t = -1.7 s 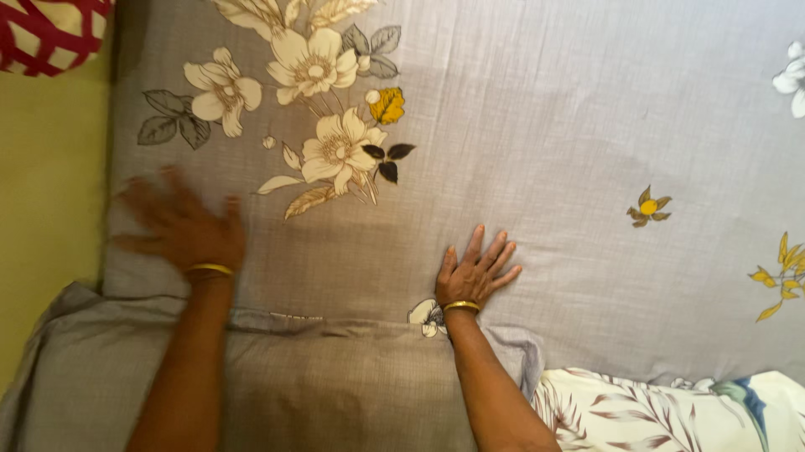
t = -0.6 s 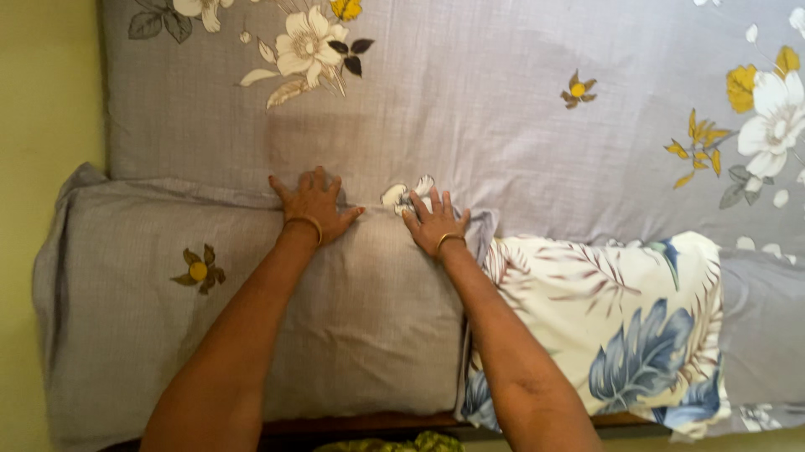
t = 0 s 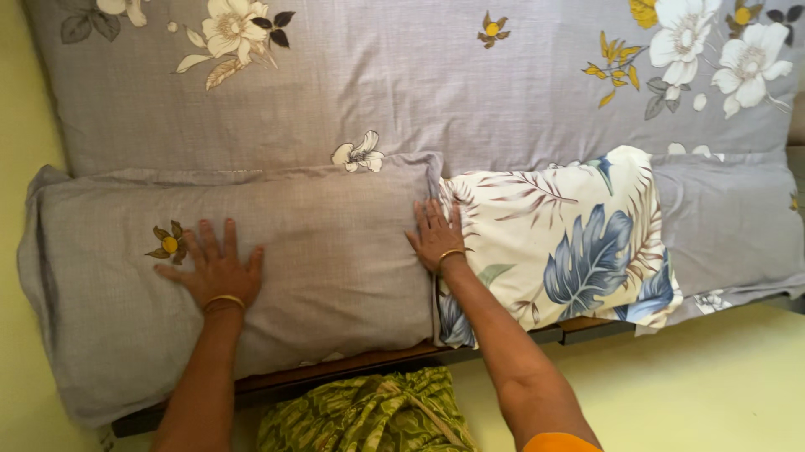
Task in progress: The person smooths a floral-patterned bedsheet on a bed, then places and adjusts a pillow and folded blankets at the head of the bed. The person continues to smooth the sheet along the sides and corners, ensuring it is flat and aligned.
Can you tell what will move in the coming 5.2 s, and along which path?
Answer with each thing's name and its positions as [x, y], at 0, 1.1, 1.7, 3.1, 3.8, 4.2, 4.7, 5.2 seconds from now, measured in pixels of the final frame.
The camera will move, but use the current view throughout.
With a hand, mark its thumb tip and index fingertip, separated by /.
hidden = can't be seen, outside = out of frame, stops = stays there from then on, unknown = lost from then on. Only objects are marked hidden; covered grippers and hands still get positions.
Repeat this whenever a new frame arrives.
left hand: [257, 247]/[225, 218] [445, 324]/[426, 278] [438, 338]/[430, 283] [553, 290]/[541, 225] [552, 285]/[539, 220] [550, 285]/[535, 222] [670, 263]/[657, 230] [688, 198]/[661, 182]
right hand: [406, 230]/[416, 198] [529, 271]/[566, 241] [521, 284]/[556, 238] [602, 282]/[614, 233] [585, 279]/[595, 229] [611, 281]/[612, 232] [708, 234]/[728, 217] [730, 207]/[739, 192]

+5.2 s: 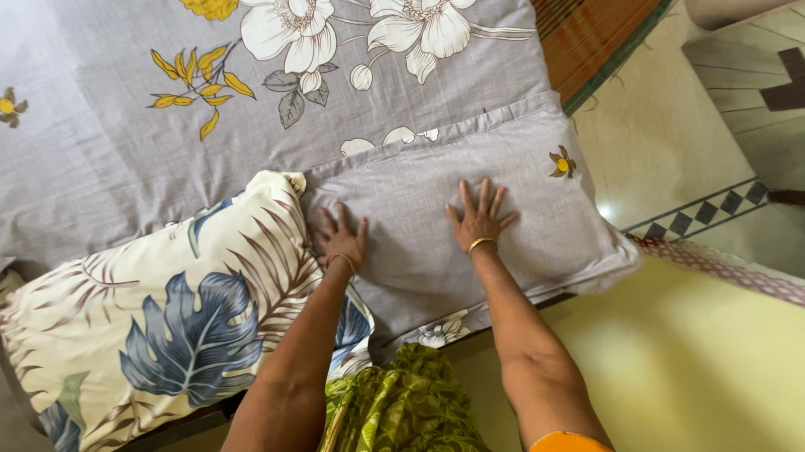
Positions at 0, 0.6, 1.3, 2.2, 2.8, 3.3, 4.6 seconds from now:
left hand: [366, 218]/[339, 202] [347, 204]/[315, 202] [346, 205]/[314, 203] [346, 207]/[315, 204] [348, 207]/[315, 204] [345, 208]/[314, 206] [516, 229]/[485, 226]
right hand: [447, 209]/[464, 182] [461, 188]/[479, 166] [461, 188]/[479, 167] [517, 151]/[527, 132] [523, 141]/[533, 124] stops

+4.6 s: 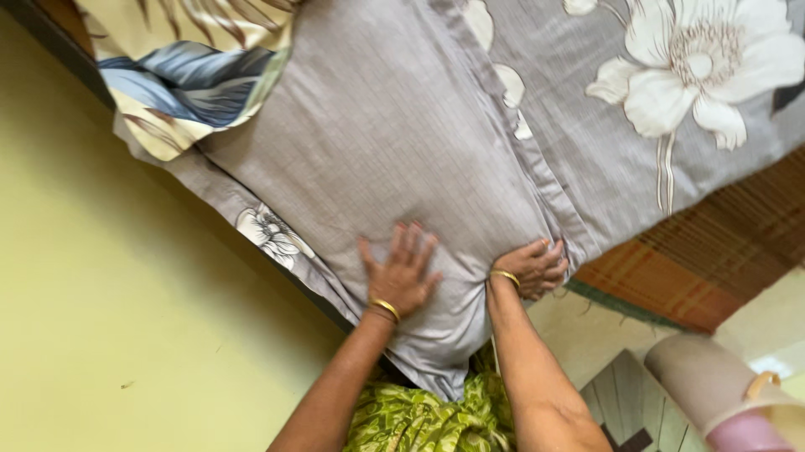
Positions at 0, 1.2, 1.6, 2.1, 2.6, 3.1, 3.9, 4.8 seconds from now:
left hand: [440, 272]/[431, 234] [461, 281]/[445, 238] [582, 198]/[573, 154] [589, 227]/[583, 149] [583, 221]/[572, 149] [594, 210]/[589, 141] outside outside
right hand: [545, 240]/[560, 244] [533, 243]/[555, 239] [586, 168]/[619, 129] [699, 158]/[754, 133] [786, 83]/outside outside outside outside

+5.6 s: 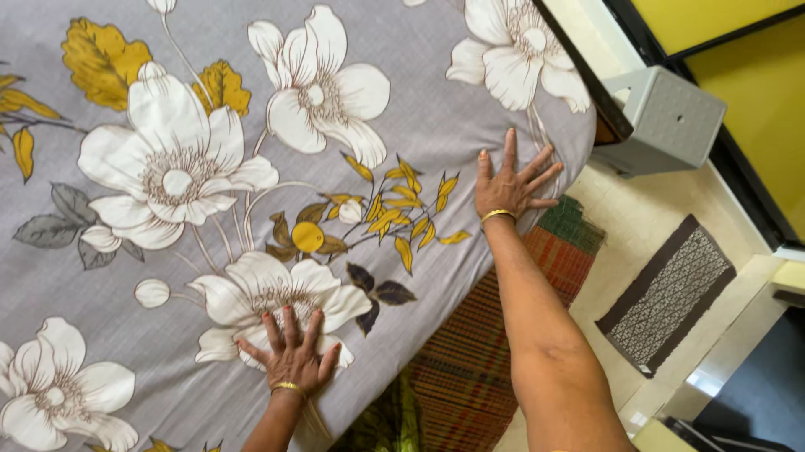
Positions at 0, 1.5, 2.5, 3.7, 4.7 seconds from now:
left hand: [337, 347]/[317, 312] [528, 80]/[489, 39] [524, 71]/[486, 36] outside outside
right hand: [480, 153]/[511, 131] [526, 120]/[549, 85] [544, 30]/outside outside outside

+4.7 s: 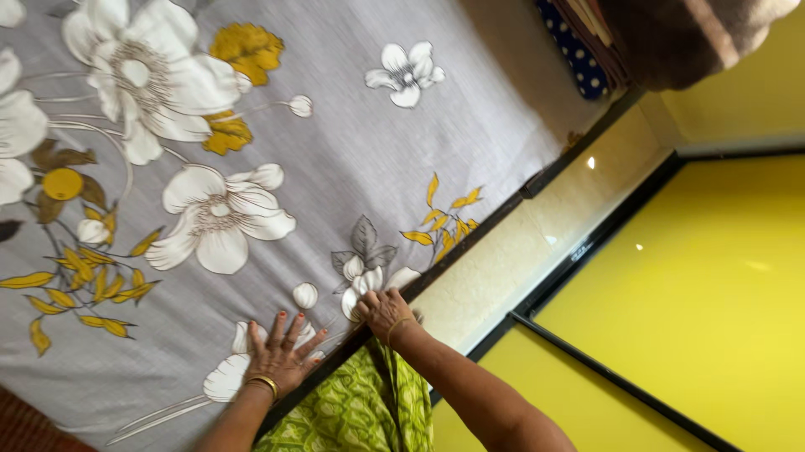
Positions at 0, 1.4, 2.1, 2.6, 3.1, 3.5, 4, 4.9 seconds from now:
folded brown floral blanket: [692, 31] [692, 31] [692, 31] [692, 31] outside outside outside outside
left hand: [317, 359]/[325, 328] [439, 255]/[415, 212] [442, 253]/[420, 208] [453, 250]/[407, 223] outside [770, 34]/outside [775, 38]/outside outside
right hand: [370, 318]/[362, 310] [458, 220]/[445, 213] [512, 187]/[508, 182] [565, 163]/[556, 159] [776, 4]/outside [764, 21]/outside [758, 19]/outside outside

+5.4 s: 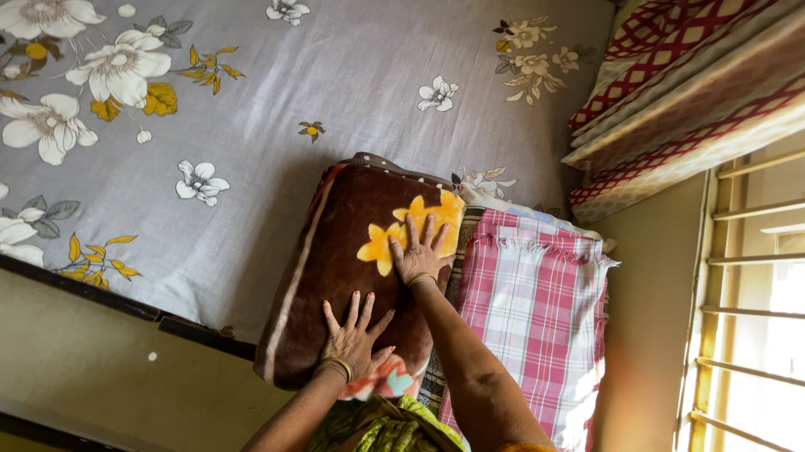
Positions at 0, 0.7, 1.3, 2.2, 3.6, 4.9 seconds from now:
folded brown floral blanket: [365, 279] [367, 285] [367, 281] [378, 270] [366, 265] [369, 255]
left hand: [392, 348]/[391, 310] [389, 341]/[392, 306] [354, 316]/[361, 299] [378, 156]/[370, 152] [422, 229]/[414, 200] [522, 312]/[523, 278]
right hand: [390, 238]/[411, 214] [401, 192]/[417, 177] [385, 246]/[416, 233] [399, 248]/[426, 239] [405, 262]/[424, 240] [579, 243]/[583, 235]

